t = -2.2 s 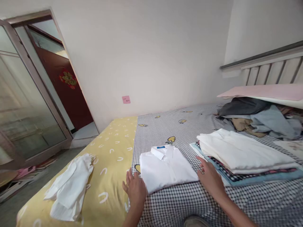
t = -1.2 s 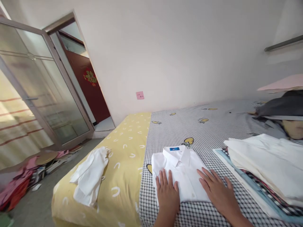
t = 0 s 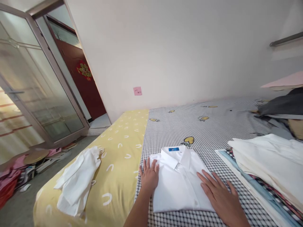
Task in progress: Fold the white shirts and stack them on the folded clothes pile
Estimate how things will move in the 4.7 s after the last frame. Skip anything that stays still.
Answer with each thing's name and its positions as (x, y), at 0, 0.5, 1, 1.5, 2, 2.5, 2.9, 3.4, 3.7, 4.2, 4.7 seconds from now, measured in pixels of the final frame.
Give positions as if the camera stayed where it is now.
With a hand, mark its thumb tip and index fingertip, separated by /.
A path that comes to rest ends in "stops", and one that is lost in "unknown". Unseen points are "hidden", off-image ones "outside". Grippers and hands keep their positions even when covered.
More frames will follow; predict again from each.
left hand: (157, 165)/(156, 160) (149, 176)/(152, 169) (144, 204)/(145, 201) (161, 214)/(157, 207) (163, 203)/(160, 205) (153, 191)/(157, 204) (153, 195)/(158, 210) (176, 175)/(172, 162) (183, 175)/(177, 163) stops
right hand: (202, 185)/(197, 174) (202, 185)/(197, 174) (203, 185)/(200, 174) (205, 185)/(201, 175) (205, 185)/(201, 175) (203, 183)/(198, 173) (208, 178)/(204, 172) (236, 175)/(220, 169) (231, 173)/(218, 169) (218, 174)/(211, 169) (214, 176)/(210, 174)

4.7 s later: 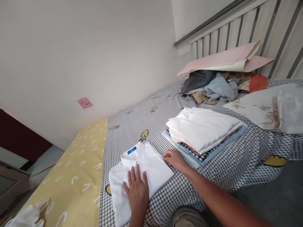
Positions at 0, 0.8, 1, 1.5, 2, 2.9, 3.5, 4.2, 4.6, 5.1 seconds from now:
left hand: (142, 175)/(137, 166) (142, 174)/(137, 166) (141, 174)/(136, 166) (141, 173)/(136, 165) (142, 173)/(136, 166) (144, 175)/(139, 166) (144, 175)/(139, 167) (124, 195)/(121, 185) (113, 206)/(115, 195) outside
right hand: (165, 159)/(162, 159) (164, 162)/(160, 155) (164, 163)/(159, 157) (160, 159)/(157, 160) (158, 156)/(161, 164) (158, 157)/(151, 149) (149, 170)/(146, 162) (149, 170)/(146, 162) (164, 165)/(161, 156) (183, 172)/(179, 170)

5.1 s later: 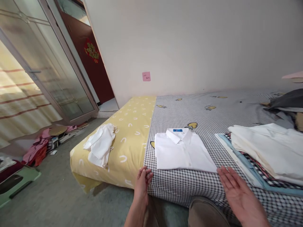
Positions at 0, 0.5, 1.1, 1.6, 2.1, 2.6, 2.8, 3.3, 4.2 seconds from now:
white collared shirt with blue label: (182, 151) (182, 151) (182, 151) (181, 150) (182, 151) (193, 186) (192, 184) (192, 182) (192, 180)
left hand: (145, 169)/(146, 167) (160, 164)/(157, 164) (160, 160)/(158, 161) (161, 156)/(158, 157) (162, 156)/(163, 158) (171, 175)/(175, 177) (171, 176)/(173, 179) (169, 173)/(172, 176) (172, 171)/(173, 175)
right hand: (233, 172)/(227, 169) (212, 176)/(207, 170) (209, 167)/(204, 164) (198, 156)/(197, 151) (191, 158)/(199, 154) (216, 197)/(217, 190) (237, 201)/(222, 192) (242, 195)/(232, 188) (222, 174)/(222, 175)

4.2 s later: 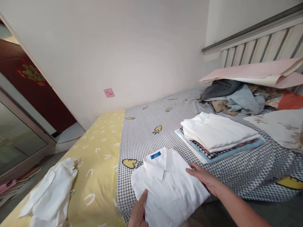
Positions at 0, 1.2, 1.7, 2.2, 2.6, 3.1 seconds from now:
white collared shirt with blue label: (167, 186) (168, 187) (170, 173) (202, 119) (210, 126) (210, 127)
right hand: (185, 168)/(186, 168) (185, 169)/(182, 167) (192, 154)/(185, 153) (227, 98)/(221, 95) (224, 123)/(217, 121) (205, 123)/(205, 118)

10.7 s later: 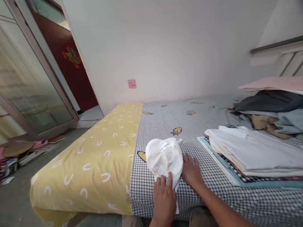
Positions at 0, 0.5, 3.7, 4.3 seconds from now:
white short-sleeved top: (164, 161) (164, 161) (150, 167) (152, 165)
left hand: (170, 189)/(171, 173) (157, 166)/(155, 159) (118, 142)/(110, 131) (119, 175)/(114, 174)
right hand: (180, 166)/(176, 157) (179, 163)/(176, 154) (185, 127)/(197, 115) (187, 184)/(186, 180)

